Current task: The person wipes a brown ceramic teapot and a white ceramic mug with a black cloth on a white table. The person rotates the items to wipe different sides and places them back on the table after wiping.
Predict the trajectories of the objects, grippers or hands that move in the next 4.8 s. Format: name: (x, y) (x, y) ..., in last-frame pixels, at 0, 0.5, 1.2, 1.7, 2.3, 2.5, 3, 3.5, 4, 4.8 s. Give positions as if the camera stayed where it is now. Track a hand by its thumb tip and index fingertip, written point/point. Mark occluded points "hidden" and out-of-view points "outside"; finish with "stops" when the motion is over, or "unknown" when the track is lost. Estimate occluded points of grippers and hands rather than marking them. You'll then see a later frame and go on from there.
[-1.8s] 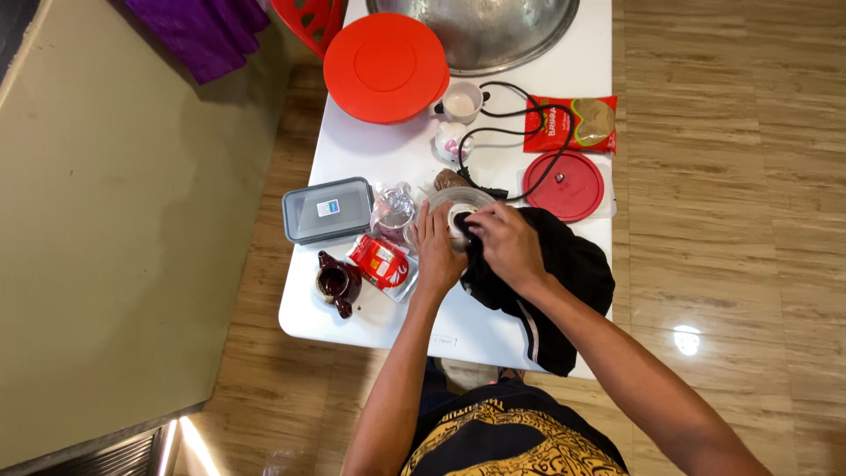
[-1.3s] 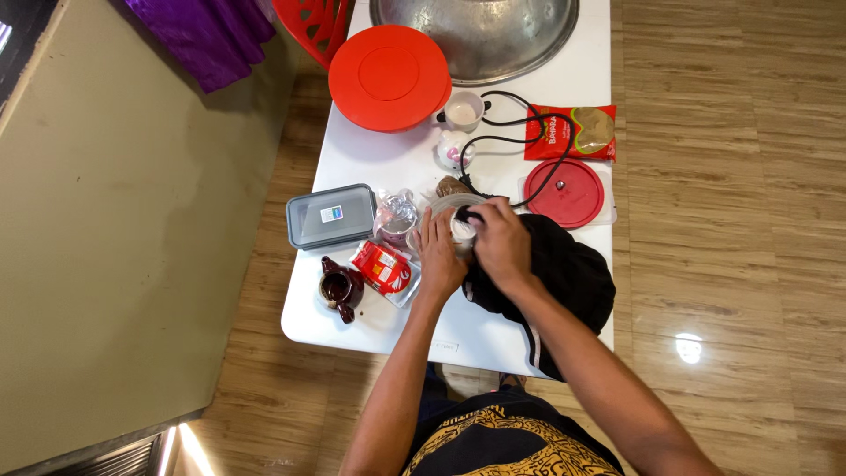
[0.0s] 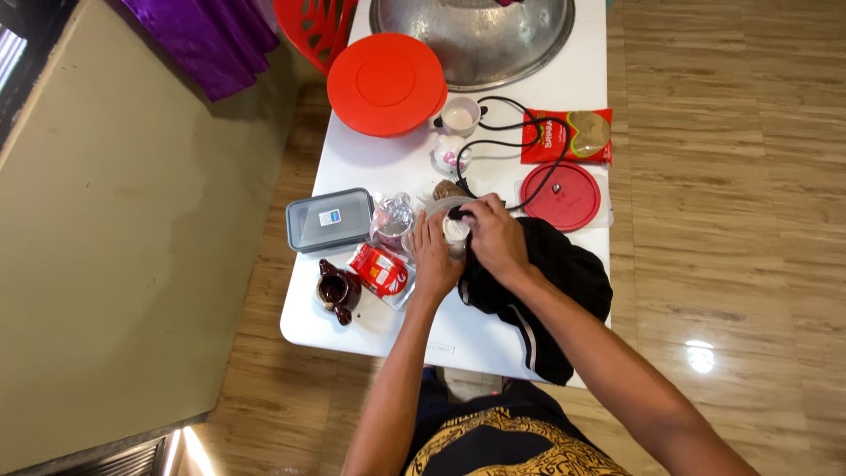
black cloth: (549, 290) (552, 295) (553, 294) (556, 295) (554, 298) (554, 300) (556, 299) (557, 300) (565, 304) (554, 301)
right hand: (467, 219)/(464, 211) (466, 228)/(463, 218) (469, 226)/(467, 214) (470, 225)/(469, 214) (468, 231)/(465, 221) (467, 232)/(465, 222) (469, 230)/(465, 220) (469, 233)/(467, 223) (476, 248)/(465, 244) (491, 236)/(493, 227)

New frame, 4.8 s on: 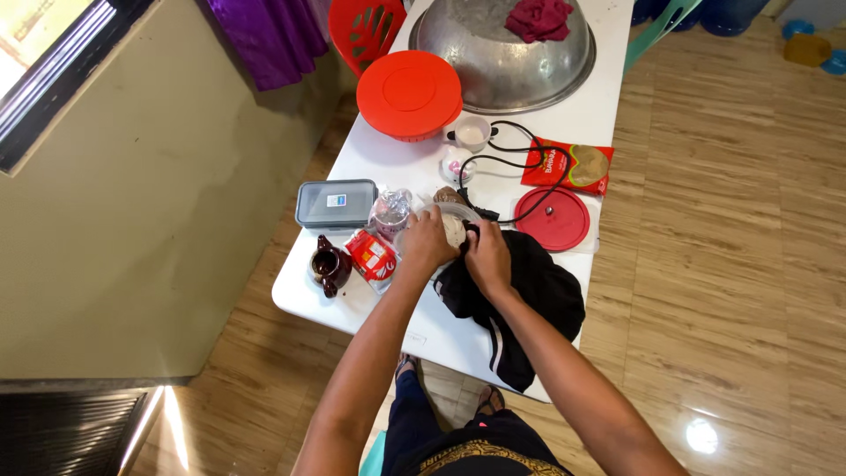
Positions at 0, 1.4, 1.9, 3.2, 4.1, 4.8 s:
white ceramic mug with colored stripes: (451, 231) (439, 203) (449, 200) (449, 197) (446, 195) (452, 192)
black cloth: (521, 300) (502, 248) (500, 258) (488, 249) (485, 244) (493, 249)
left hand: (457, 251)/(432, 206) (452, 222)/(435, 187) (457, 224)/(445, 179) (454, 216)/(446, 171) stops
right hand: (471, 230)/(475, 223) (451, 200)/(449, 185) (464, 195)/(472, 188) (450, 188)/(454, 184) (452, 177)/(455, 176) (438, 193)/(442, 189)

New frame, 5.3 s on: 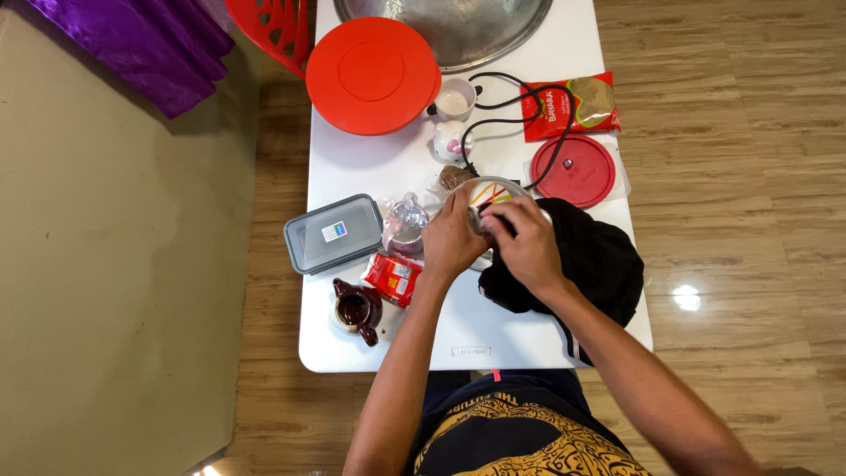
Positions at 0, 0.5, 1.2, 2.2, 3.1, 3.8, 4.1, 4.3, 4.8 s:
right hand: (487, 223)/(492, 213) (496, 214)/(500, 207) (498, 196)/(502, 192) (494, 204)/(498, 198) (507, 196)/(511, 193) (498, 198)/(504, 192) (503, 198)/(507, 192) (498, 207)/(503, 199) (498, 205)/(506, 196)

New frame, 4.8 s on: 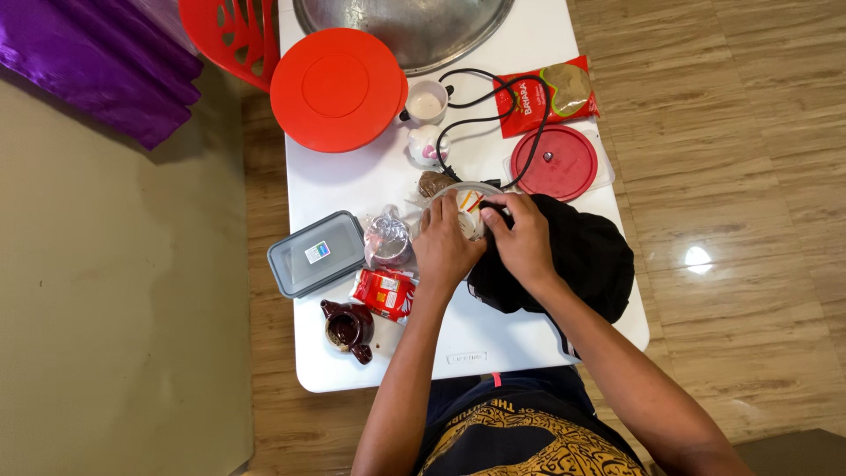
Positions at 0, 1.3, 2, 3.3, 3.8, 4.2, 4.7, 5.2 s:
black cloth: (562, 260) (559, 262) (563, 262) (564, 263) (566, 279) (568, 267) (577, 265) (567, 251)
right hand: (483, 211)/(491, 200) (483, 203)/(485, 192) (487, 202)/(492, 194) (487, 204)/(480, 185) (475, 254)/(477, 230) (488, 205)/(484, 188) (477, 242)/(478, 226) (490, 204)/(493, 192)

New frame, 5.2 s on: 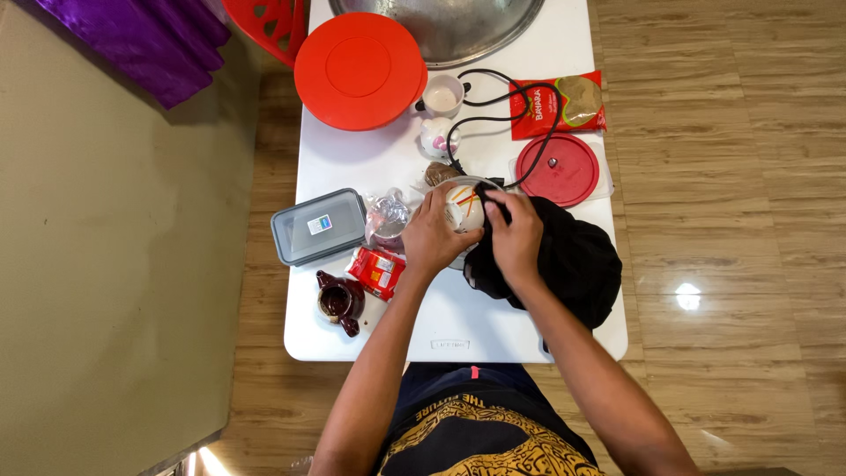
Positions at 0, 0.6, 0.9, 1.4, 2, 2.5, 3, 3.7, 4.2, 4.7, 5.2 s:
white ceramic mug with colored stripes: (463, 209) (465, 205) (459, 209) (452, 212) (457, 208) (471, 210) (455, 201) (453, 214) (442, 213) (443, 213) (462, 201)
left hand: (479, 232)/(450, 184) (478, 230)/(453, 183) (473, 220)/(452, 184) (469, 227)/(448, 186) (472, 230)/(440, 185) (435, 190)/(443, 197) (439, 172)/(444, 180) (447, 188)/(440, 198) (434, 183)/(433, 198) (433, 183)/(430, 203) (446, 160)/(449, 184)
right hand: (486, 205)/(490, 194) (487, 197)/(490, 187) (466, 197)/(466, 186) (465, 206)/(467, 197) (484, 200)/(487, 191) (507, 192)/(501, 187) (478, 203)/(486, 195) (473, 206)/(481, 191) (458, 219)/(462, 208) (465, 219)/(468, 209) (489, 215)/(492, 205)

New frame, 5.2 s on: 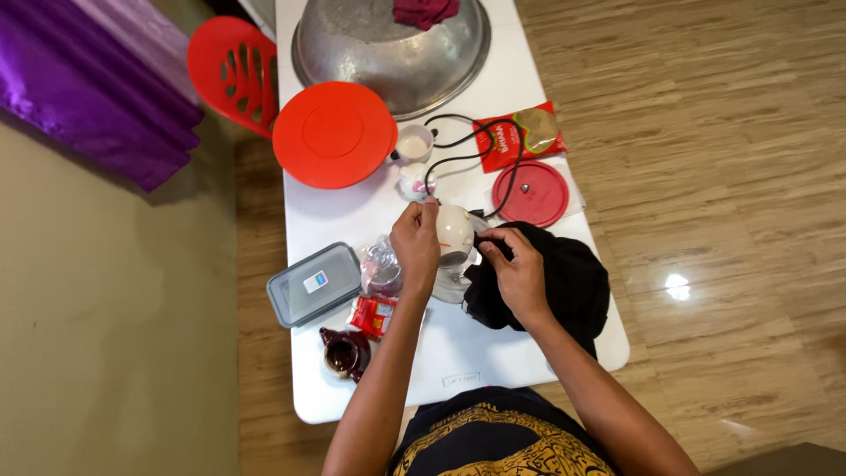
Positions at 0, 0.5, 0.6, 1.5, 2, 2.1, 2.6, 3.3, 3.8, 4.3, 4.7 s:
white ceramic mug with colored stripes: (452, 234) (491, 244) (495, 247) (456, 269) (463, 248) (470, 239) (481, 242) (445, 248) (436, 253) (449, 254) (460, 264)
black cloth: (545, 283) (561, 292) (561, 291) (551, 283) (552, 286) (553, 280) (554, 279) (549, 279) (547, 283) (543, 287) (553, 288)
left hand: (431, 199)/(437, 221) (483, 207)/(474, 228) (489, 206)/(478, 229) (438, 234)/(436, 259) (448, 212)/(443, 233) (456, 203)/(448, 225) (465, 206)/(459, 233) (418, 224)/(427, 225) (410, 232)/(420, 232) (421, 234)/(432, 230) (431, 247)/(441, 243)
right hand: (481, 244)/(482, 235) (520, 248)/(520, 238) (519, 252)/(521, 242) (471, 255)/(468, 246) (490, 233)/(485, 226) (500, 228)/(493, 221) (515, 237)/(510, 228) (482, 252)/(484, 244) (476, 256)/(478, 248) (489, 259)/(492, 251) (504, 262)/(505, 255)

